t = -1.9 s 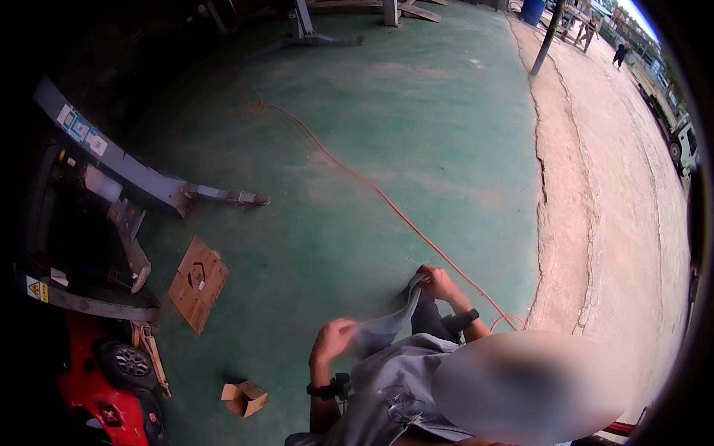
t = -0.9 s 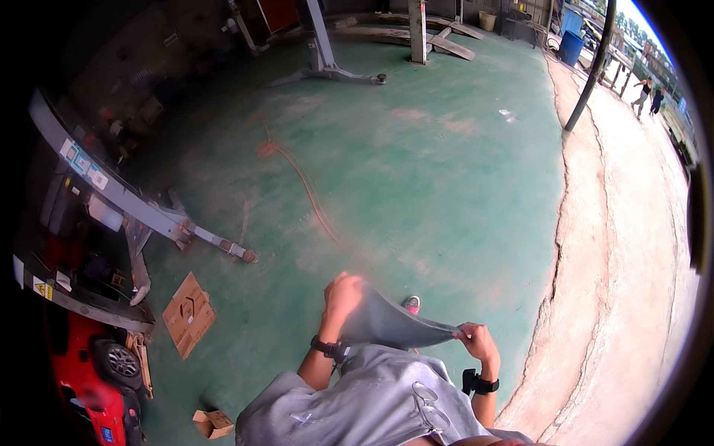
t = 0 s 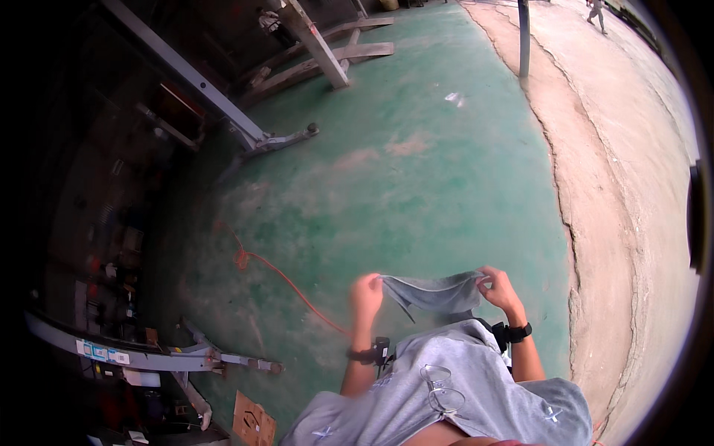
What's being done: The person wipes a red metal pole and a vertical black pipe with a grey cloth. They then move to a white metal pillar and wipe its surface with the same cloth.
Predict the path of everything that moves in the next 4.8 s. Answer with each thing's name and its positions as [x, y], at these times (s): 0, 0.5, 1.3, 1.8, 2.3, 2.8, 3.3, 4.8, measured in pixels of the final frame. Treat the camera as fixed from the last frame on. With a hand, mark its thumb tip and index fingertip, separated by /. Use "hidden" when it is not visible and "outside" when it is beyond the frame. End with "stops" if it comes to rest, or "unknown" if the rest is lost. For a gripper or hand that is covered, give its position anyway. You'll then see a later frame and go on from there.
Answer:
grey cloth: [433, 294] [425, 196] [519, 68] [485, 56] [529, 53] [543, 36] [532, 20] outside
left hand: [380, 278]/[377, 274] [377, 215]/[372, 213] [487, 54]/[488, 52] [470, 35]/[471, 35] [499, 47]/[498, 46] [528, 15]/[528, 15] [512, 15]/[512, 14] outside
right hand: [483, 285]/[478, 272] [482, 198]/[474, 189] [558, 107]/[560, 103] [528, 65]/[524, 61] [550, 63]/[550, 66] [575, 42]/[574, 45] [569, 32]/[566, 34] outside

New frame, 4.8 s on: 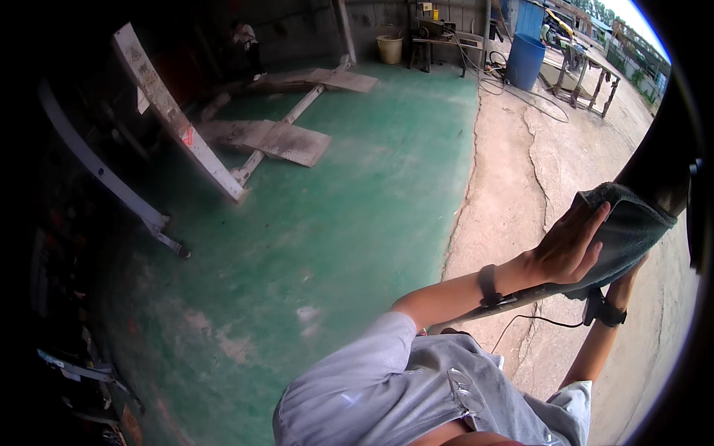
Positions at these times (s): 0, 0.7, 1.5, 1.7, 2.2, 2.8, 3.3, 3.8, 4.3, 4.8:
grey cloth: [619, 236] [616, 252] [591, 281] [588, 276] [586, 268] [578, 268] [570, 272] [588, 265] [583, 247] [576, 229]
left hand: [595, 246]/[604, 201] [616, 216]/[631, 162] [580, 243]/[590, 216] [584, 227]/[598, 209] [599, 196]/[614, 208] [581, 215]/[588, 229] [579, 226]/[589, 229] [617, 202]/[630, 211] [595, 186]/[612, 207] [572, 179]/[586, 188]
right hand: [640, 245]/[638, 226] [622, 300]/[619, 284] [608, 308]/[612, 298] [614, 296]/[617, 284] [617, 281]/[617, 268] [610, 284]/[608, 270] [610, 295]/[605, 276] [638, 292]/[641, 269] [636, 260]/[631, 234] [621, 238]/[609, 210]

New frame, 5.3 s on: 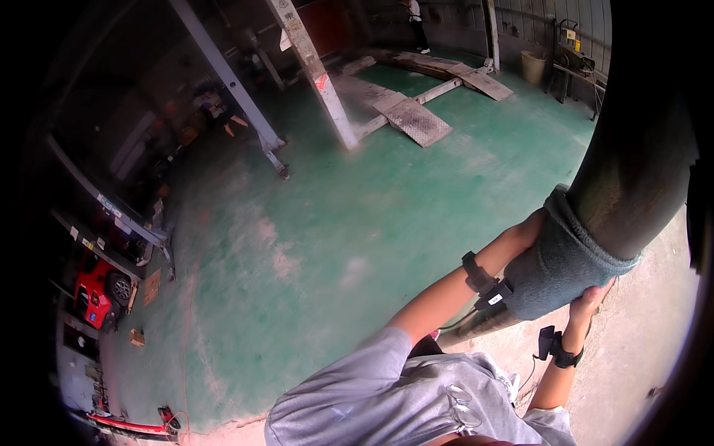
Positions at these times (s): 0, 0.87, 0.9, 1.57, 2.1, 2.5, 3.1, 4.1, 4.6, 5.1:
grey cloth: [563, 262] [522, 278] [518, 282] [563, 220] [505, 287] [556, 254] [543, 268] [575, 216] [579, 218] [609, 240]
left hand: [558, 206]/[574, 211] [486, 252]/[495, 233] [487, 252]/[496, 233] [566, 179]/[542, 116] [501, 262]/[495, 242] [506, 214]/[514, 216] [519, 235]/[534, 217] [561, 149]/[564, 118] [572, 129]/[589, 133] [613, 148]/[629, 181]
right hand: [594, 292]/[613, 253] [561, 262]/[546, 240] [558, 265]/[544, 242] [599, 209]/[589, 188] [534, 292]/[539, 272] [599, 234]/[606, 206] [576, 263]/[589, 236] [608, 211]/[627, 180] [638, 216]/[622, 188] [662, 234]/[644, 212]

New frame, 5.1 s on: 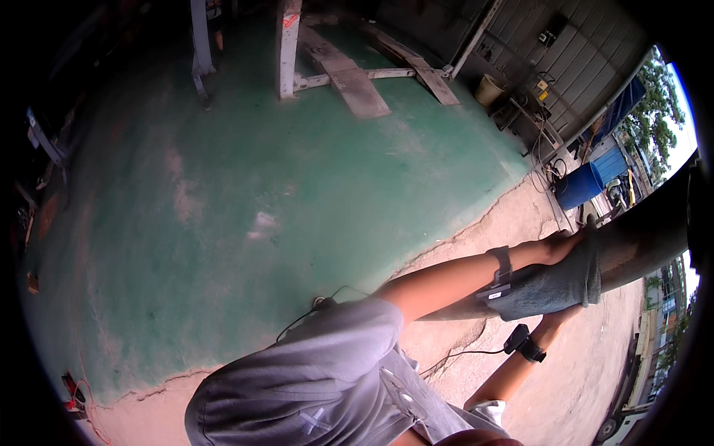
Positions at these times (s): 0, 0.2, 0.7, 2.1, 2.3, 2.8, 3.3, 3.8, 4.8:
grey cloth: [549, 282] [552, 295] [521, 333] [491, 368] [475, 360] [448, 340] [577, 346] [488, 337] [528, 337]
left hand: [584, 227]/[579, 249] [585, 239]/[578, 263] [551, 284]/[551, 277] [523, 330]/[534, 339] [500, 332]/[506, 343] [452, 347]/[462, 346] [599, 322]/[608, 322] [509, 328]/[522, 330] [550, 331]/[564, 324]
right hand: [590, 291]/[578, 270] [588, 303]/[578, 284] [541, 347]/[550, 336] [476, 383]/[482, 404] [469, 372]/[475, 394] [450, 351]/[457, 370] [610, 371]/[620, 363] [491, 371]/[504, 377] [544, 340]/[571, 367]

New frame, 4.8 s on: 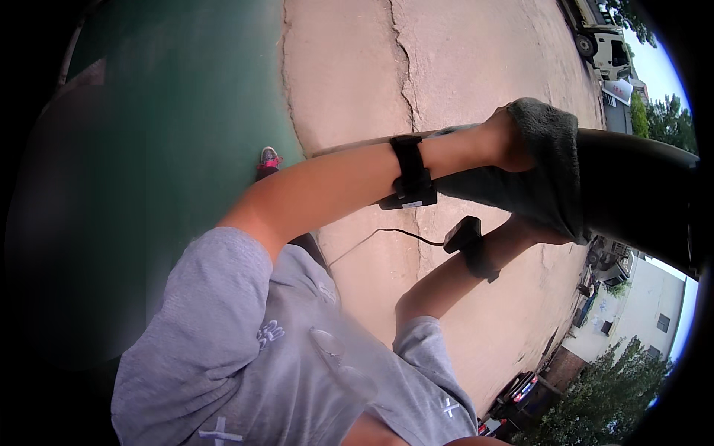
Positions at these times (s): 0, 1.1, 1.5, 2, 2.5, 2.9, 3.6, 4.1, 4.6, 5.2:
grey cloth: [533, 173] [448, 191] [388, 184] [376, 174] [444, 156] [513, 110] hidden [653, 129] [563, 118] [420, 122]
left hand: [555, 156]/[568, 138] [457, 191]/[454, 161] [401, 184]/[402, 165] [381, 162]/[384, 158] [475, 153]/[471, 143] [594, 86]/[600, 74] unknown
right hand: [560, 193]/[596, 201] [486, 219]/[490, 203] [416, 209]/[421, 194] [388, 182]/[388, 170] [440, 180]/[453, 169] [540, 159]/[536, 123] unknown

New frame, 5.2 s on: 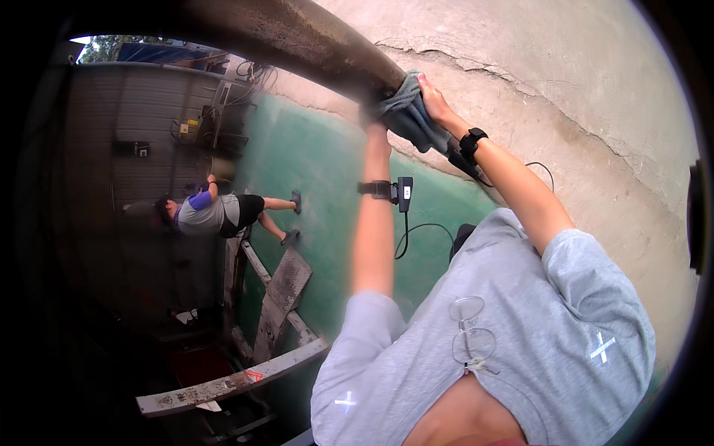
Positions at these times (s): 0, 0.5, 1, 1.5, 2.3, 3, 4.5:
grey cloth: [408, 111] [411, 125] [328, 82] [373, 84] [415, 104] [476, 128] [352, 340]
left hand: [367, 96]/[372, 93] [370, 121]/[378, 115] [267, 88]/[271, 71] [300, 72]/[305, 52] [372, 94]/[384, 75] [472, 131]/[473, 124] [346, 370]/[345, 366]
right hand: [420, 75]/[414, 77] [423, 108]/[413, 92] [315, 11]/[317, 11] [369, 24]/[357, 14] [433, 72]/[421, 67] [477, 123]/[469, 128] [336, 310]/[330, 307]

